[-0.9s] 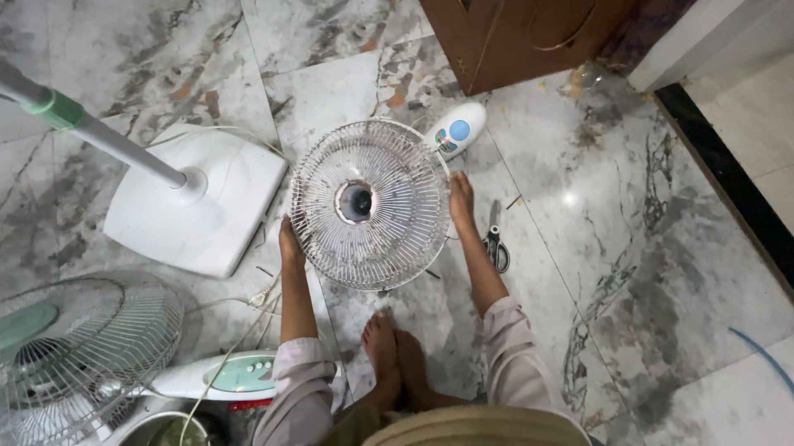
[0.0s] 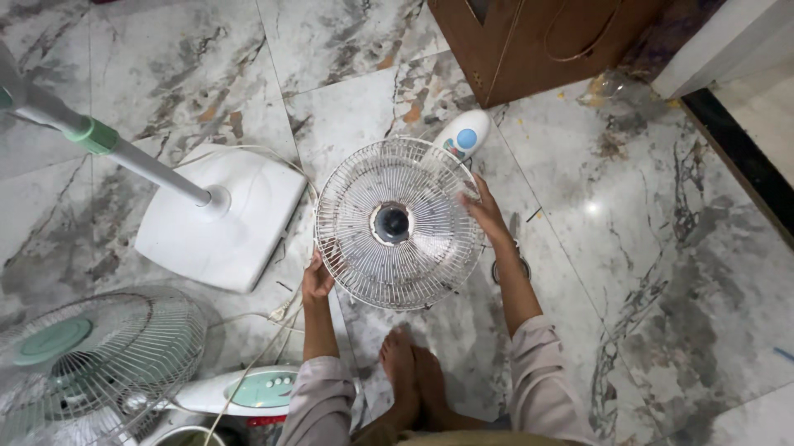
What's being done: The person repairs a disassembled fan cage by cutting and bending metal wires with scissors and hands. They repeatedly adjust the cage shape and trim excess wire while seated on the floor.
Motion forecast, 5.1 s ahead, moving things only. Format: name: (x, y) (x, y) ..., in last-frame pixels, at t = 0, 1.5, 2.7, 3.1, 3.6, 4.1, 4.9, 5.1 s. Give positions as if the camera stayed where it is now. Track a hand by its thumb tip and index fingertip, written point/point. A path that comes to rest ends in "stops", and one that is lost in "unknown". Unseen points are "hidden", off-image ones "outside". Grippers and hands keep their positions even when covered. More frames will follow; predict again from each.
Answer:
white fan head with wire cage and blue dial: (398, 223) (415, 218) (418, 214) (419, 208) (422, 212) (415, 200) stops
left hand: (318, 247)/(329, 231) (338, 239)/(337, 229) (338, 240)/(335, 236) (341, 237)/(338, 232) (350, 253)/(348, 241) (342, 241)/(335, 221) (408, 189)/(409, 157) (413, 183)/(408, 149)
right hand: (458, 196)/(471, 173) (420, 197)/(444, 144) (406, 224)/(411, 212) (399, 219)/(405, 192) (404, 221)/(405, 202) (400, 202)/(404, 186) (425, 183)/(448, 141) (425, 184)/(448, 138)

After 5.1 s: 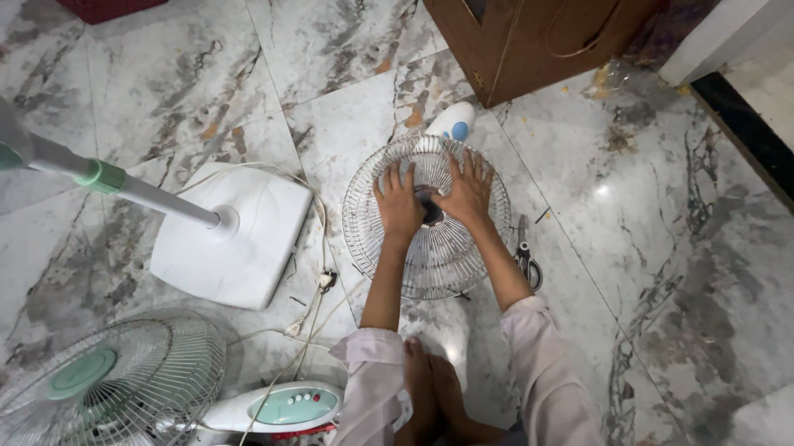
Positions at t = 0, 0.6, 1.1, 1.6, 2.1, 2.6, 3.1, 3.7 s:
white fan head with wire cage and blue dial: (426, 216) (424, 218) (421, 221) (389, 230) (369, 239) (366, 240) (377, 248) (382, 246)
left hand: (418, 198)/(411, 165) (417, 208)/(402, 164) (402, 207)/(392, 170) (364, 224)/(335, 196) (404, 193)/(397, 170) (425, 195)/(414, 195) (425, 191)/(416, 193) (389, 178)/(384, 173)
right hand: (430, 197)/(451, 149) (429, 183)/(441, 156) (467, 173)/(488, 163) (405, 176)/(433, 157) (397, 178)/(394, 172) (424, 202)/(408, 203) (435, 199)/(419, 196) (380, 218)/(397, 178)

